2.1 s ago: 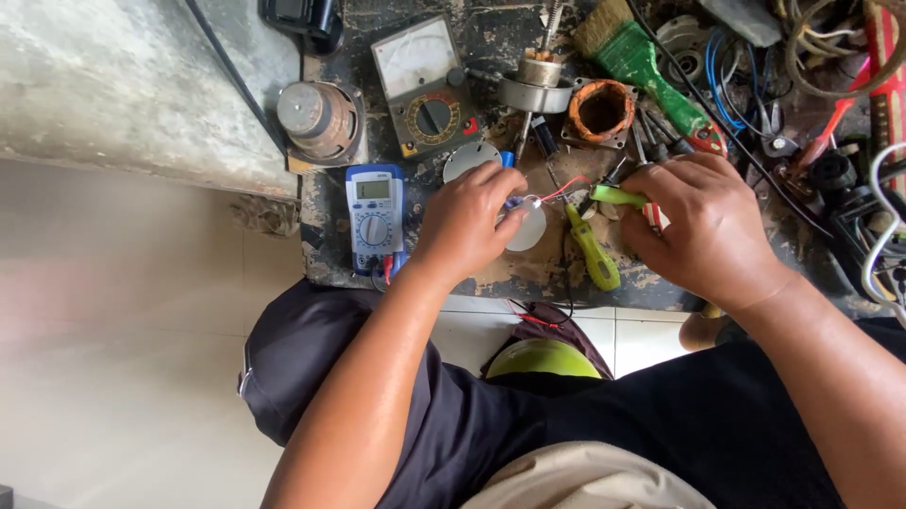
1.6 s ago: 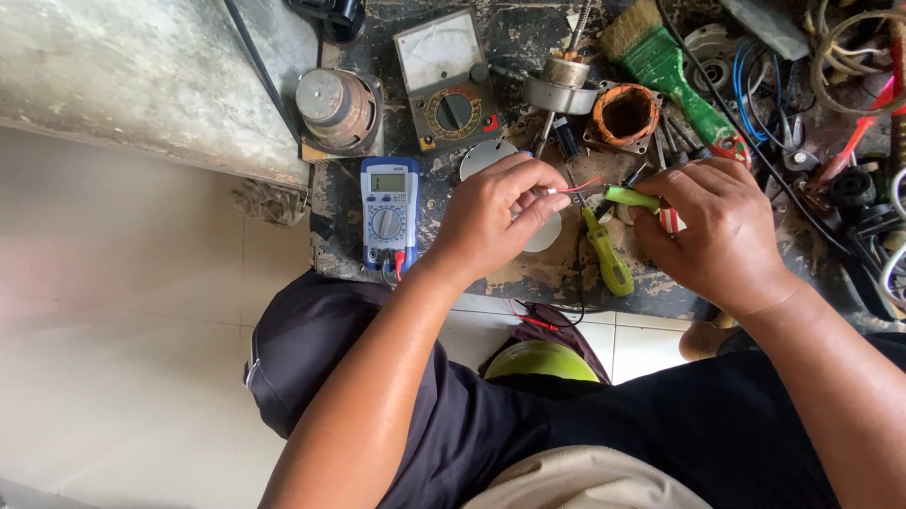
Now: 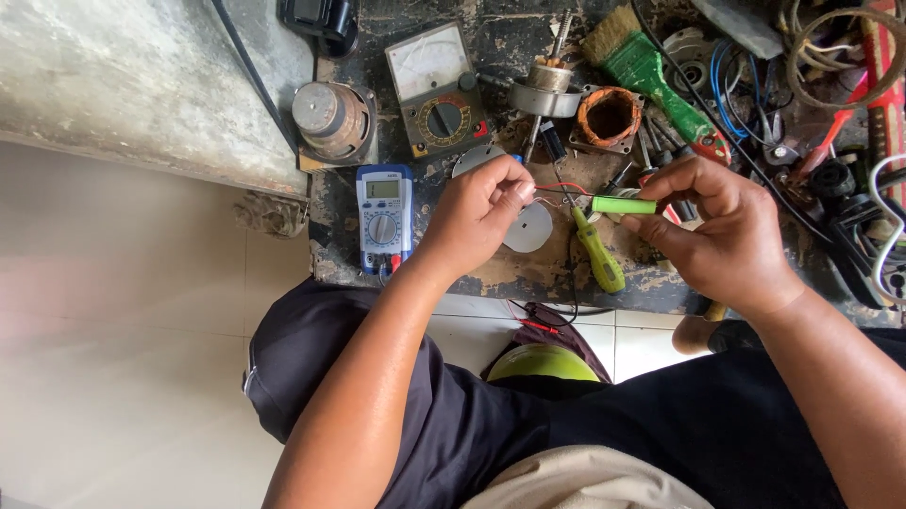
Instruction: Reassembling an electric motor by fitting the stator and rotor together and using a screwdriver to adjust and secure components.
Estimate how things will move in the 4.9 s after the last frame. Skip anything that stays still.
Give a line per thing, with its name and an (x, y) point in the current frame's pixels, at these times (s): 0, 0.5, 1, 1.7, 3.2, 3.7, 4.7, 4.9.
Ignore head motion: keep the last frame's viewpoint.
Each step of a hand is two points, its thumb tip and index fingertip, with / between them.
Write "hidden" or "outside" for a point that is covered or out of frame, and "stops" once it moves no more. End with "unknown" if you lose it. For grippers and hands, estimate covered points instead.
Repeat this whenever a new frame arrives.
green battery with wire leads: (624, 206) (624, 197) (663, 190) (649, 206) (660, 174) (642, 167) (436, 52) (440, 53)
left hand: (530, 188)/(526, 199) (531, 183)/(536, 191) (570, 172)/(570, 182) (551, 203)/(563, 198) (568, 166)/(565, 173) (569, 150)/(565, 152) (407, 94)/(408, 85) (420, 119)/(418, 111)
right hand: (630, 219)/(650, 196) (648, 192)/(652, 200) (688, 165)/(695, 232) (672, 197)/(658, 223) (687, 156)/(683, 212) (666, 161)/(652, 203) (645, 208)/(640, 198) (643, 209)/(637, 194)

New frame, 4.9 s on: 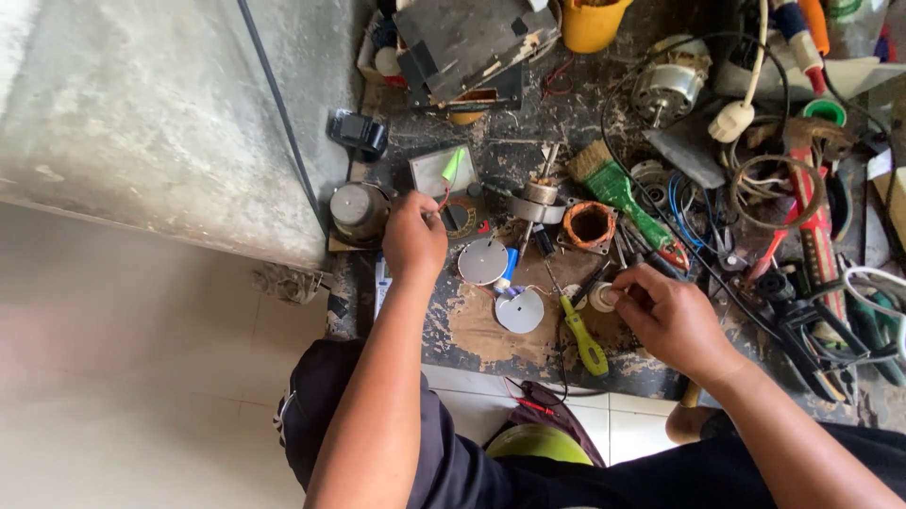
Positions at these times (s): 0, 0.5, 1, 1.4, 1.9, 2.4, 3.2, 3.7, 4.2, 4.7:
motor stator with copper windings: (589, 225) (589, 225) (589, 225) (590, 230) (595, 235) (598, 234) (603, 239) (570, 266) (556, 275) (566, 287)
motor rotor with shaft and metal end cover: (537, 204) (537, 204) (534, 200) (536, 205) (538, 225) (547, 232) (507, 272) (519, 281) (525, 284) (520, 298)
left hand: (433, 214)/(432, 207) (501, 228)/(499, 205) (547, 223)/(508, 180) (562, 223)/(513, 192) (563, 253)/(512, 194) (570, 263)/(517, 180) (517, 308)/(490, 218) (534, 319)/(500, 229) (548, 328)/(530, 248) (539, 344)/(532, 251)
right hand: (618, 299)/(613, 287) (612, 292)/(610, 283) (611, 272)/(616, 238) (606, 270)/(599, 231) (605, 272)/(610, 223) (606, 271)/(609, 205) (609, 272)/(623, 215) (585, 291)/(569, 266) (575, 296)/(555, 284) (588, 328)/(599, 246)

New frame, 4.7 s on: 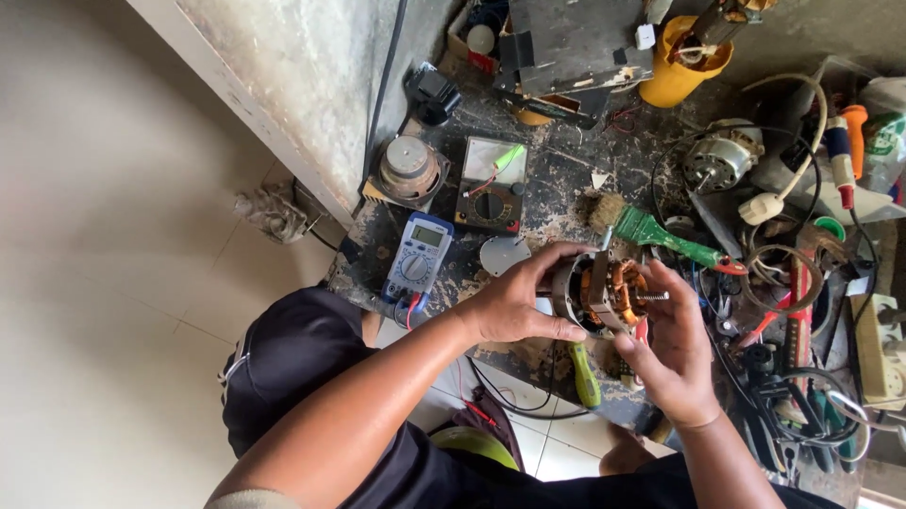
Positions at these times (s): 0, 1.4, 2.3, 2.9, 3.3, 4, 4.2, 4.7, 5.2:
motor stator with copper windings: (619, 294) (607, 300) (608, 299) (590, 303) (598, 298) (606, 299) (607, 300) (612, 299) (617, 297)
motor rotor with shaft and metal end cover: (573, 291) (573, 295) (572, 293) (566, 297) (576, 291) (584, 290) (584, 290) (588, 288) (595, 288)
left hand: (582, 338)/(596, 252) (590, 351)/(605, 252) (595, 342)/(607, 246) (582, 344)/(597, 252) (594, 333)/(604, 250) (613, 334)/(613, 249) (616, 333)/(617, 247) (605, 308)/(613, 241) (577, 267)/(607, 243)
right hand: (623, 339)/(656, 268) (592, 340)/(646, 272) (591, 340)/(637, 271) (583, 325)/(621, 276) (582, 322)/(624, 276) (594, 320)/(639, 281) (595, 320)/(639, 284) (599, 329)/(650, 292) (609, 336)/(648, 293)

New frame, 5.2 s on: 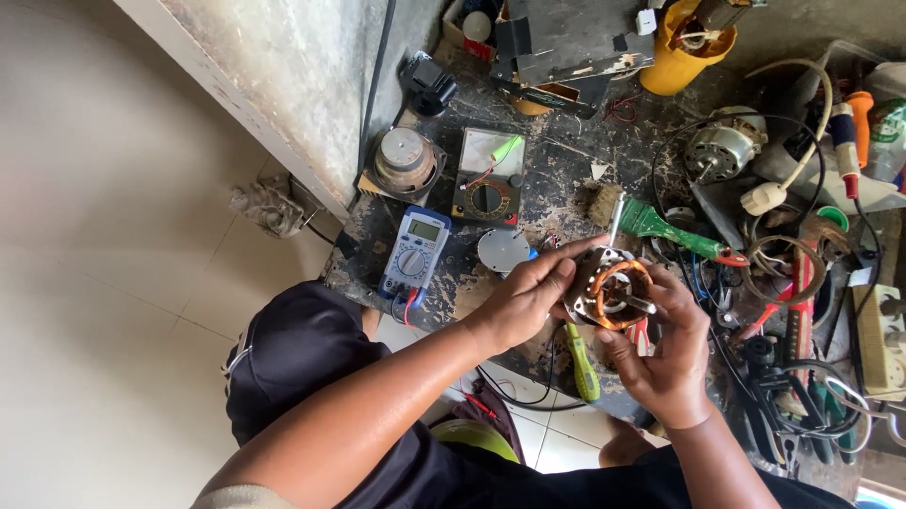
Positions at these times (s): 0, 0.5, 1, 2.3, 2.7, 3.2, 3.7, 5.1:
motor stator with copper windings: (614, 291) (605, 294) (606, 299) (629, 287) (632, 289) (617, 286) (616, 288) (650, 280)
motor rotor with shaft and metal end cover: (592, 281) (594, 284) (596, 286) (627, 278) (633, 277) (621, 272) (618, 274) (636, 262)
left hand: (573, 261)/(604, 236) (573, 263)/(602, 241) (575, 266)/(603, 245) (620, 264)/(625, 238) (623, 263)/(629, 229) (601, 261)/(610, 232) (607, 263)/(615, 233) (664, 293)/(646, 234)
right hand: (606, 330)/(645, 286) (606, 329)/(643, 287) (598, 330)/(635, 284) (626, 322)/(654, 257) (616, 323)/(664, 253) (607, 322)/(662, 256) (612, 330)/(653, 267) (674, 312)/(663, 243)

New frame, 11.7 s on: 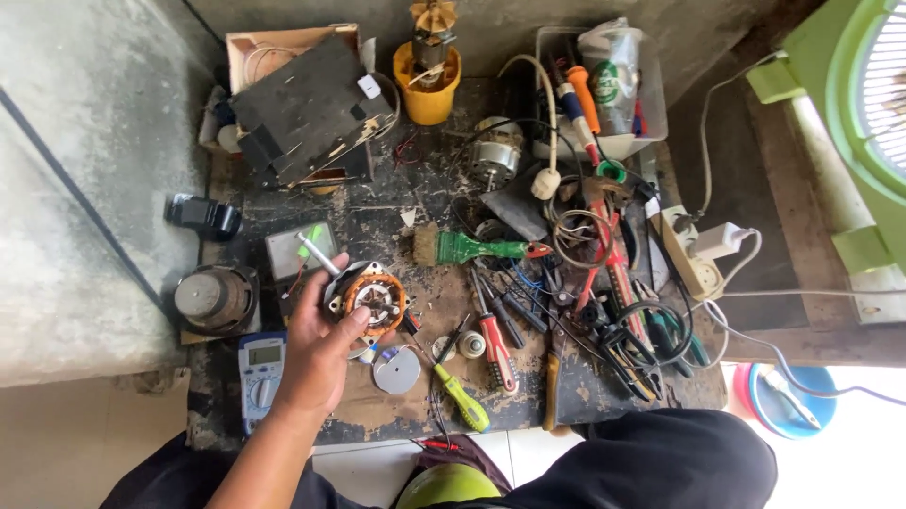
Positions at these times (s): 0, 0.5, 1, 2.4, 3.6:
motor stator with copper windings: (374, 301) (372, 300) (372, 302) (341, 324) (374, 331)
motor rotor with shaft and metal end cover: (357, 293) (354, 290) (353, 292) (318, 316) (352, 326)
left hand: (376, 316)/(351, 261) (374, 315)/(349, 261) (363, 316)/(341, 259) (331, 331)/(311, 281) (372, 352)/(352, 288)

